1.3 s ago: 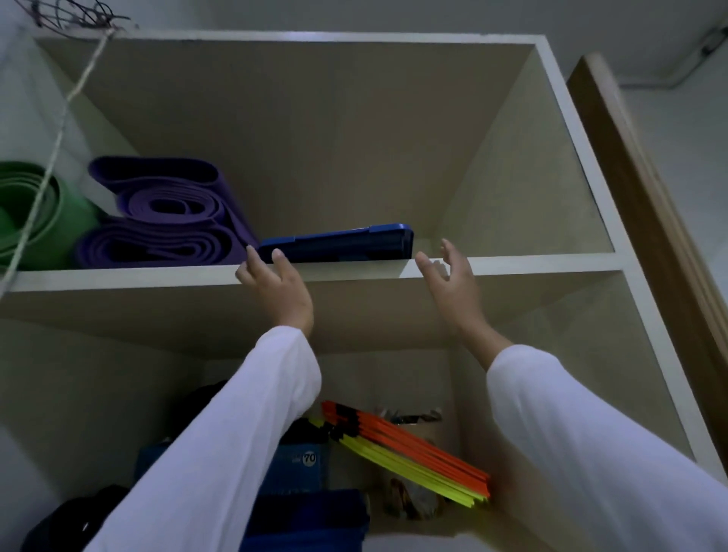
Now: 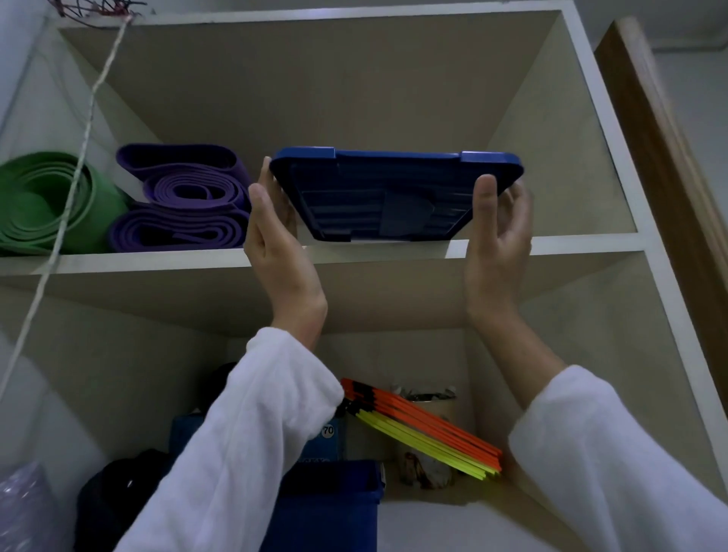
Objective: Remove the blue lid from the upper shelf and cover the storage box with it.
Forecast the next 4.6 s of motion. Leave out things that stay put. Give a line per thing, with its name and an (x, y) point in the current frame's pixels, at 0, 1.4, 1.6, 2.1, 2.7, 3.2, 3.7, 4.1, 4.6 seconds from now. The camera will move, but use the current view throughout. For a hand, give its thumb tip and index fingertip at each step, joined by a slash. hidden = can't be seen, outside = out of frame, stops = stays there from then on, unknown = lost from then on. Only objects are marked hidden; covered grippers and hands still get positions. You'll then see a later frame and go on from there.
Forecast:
blue plastic lid with handle: (392, 191) (403, 381) (410, 407) (407, 447) (370, 465) (330, 461) (322, 482) stops
left hand: (255, 193)/(267, 164) (294, 373)/(316, 358) (310, 402)/(329, 405) (309, 417)/(317, 419) (301, 457)/(297, 457) (266, 460)/(267, 459) (260, 480)/(262, 485) (256, 486)/(258, 489) (261, 488)/(265, 491)
right hand: (483, 178)/(481, 169) (470, 344)/(487, 359) (468, 369)/(486, 381) (509, 443)/(496, 451) (445, 441)/(437, 447) (374, 427)/(376, 432) (360, 455)/(371, 461) (378, 474)/(376, 462) (376, 479)/(368, 480)

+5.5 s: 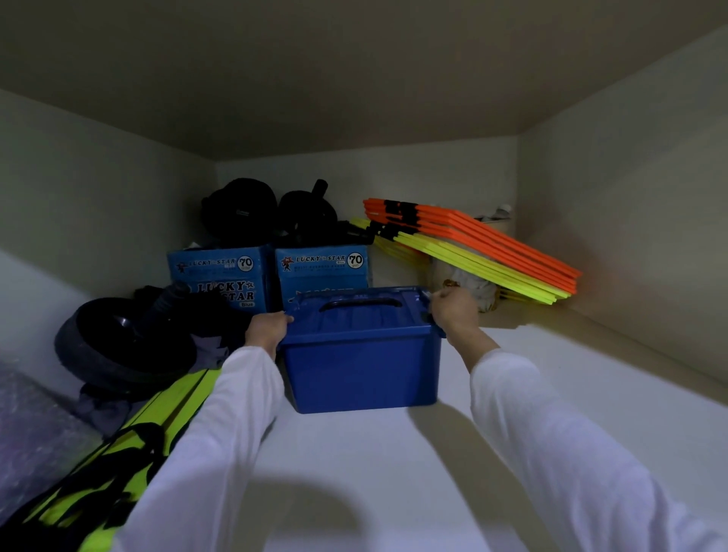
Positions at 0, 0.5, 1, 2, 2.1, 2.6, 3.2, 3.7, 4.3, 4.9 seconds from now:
right hand: (435, 298)/(427, 307) (436, 299)/(430, 315) (431, 294)/(420, 305) (443, 300)/(446, 317) (434, 298)/(441, 315) (430, 293)/(437, 310) (431, 300)/(425, 311) (419, 306)/(421, 307) (422, 303)/(433, 310) (426, 300)/(433, 304)

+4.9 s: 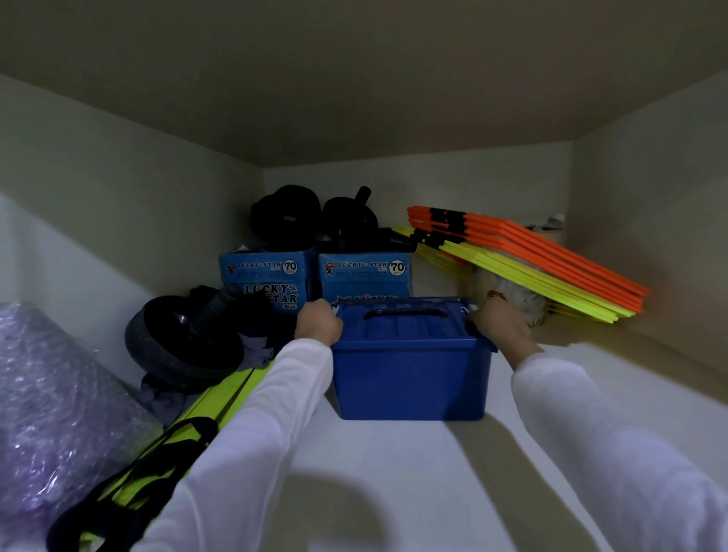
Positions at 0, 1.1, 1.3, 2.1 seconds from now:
blue plastic lid with handle: (409, 323) (404, 324) (410, 327) (455, 355)
blue plastic storage box: (411, 382) (407, 384) (413, 390) (460, 437)
left hand: (327, 318)/(328, 333) (341, 330)/(337, 327) (345, 335)/(340, 331) (357, 333)/(353, 334)
right hand: (474, 312)/(480, 317) (468, 320)/(475, 329) (477, 325)/(484, 333) (563, 333)/(555, 348)

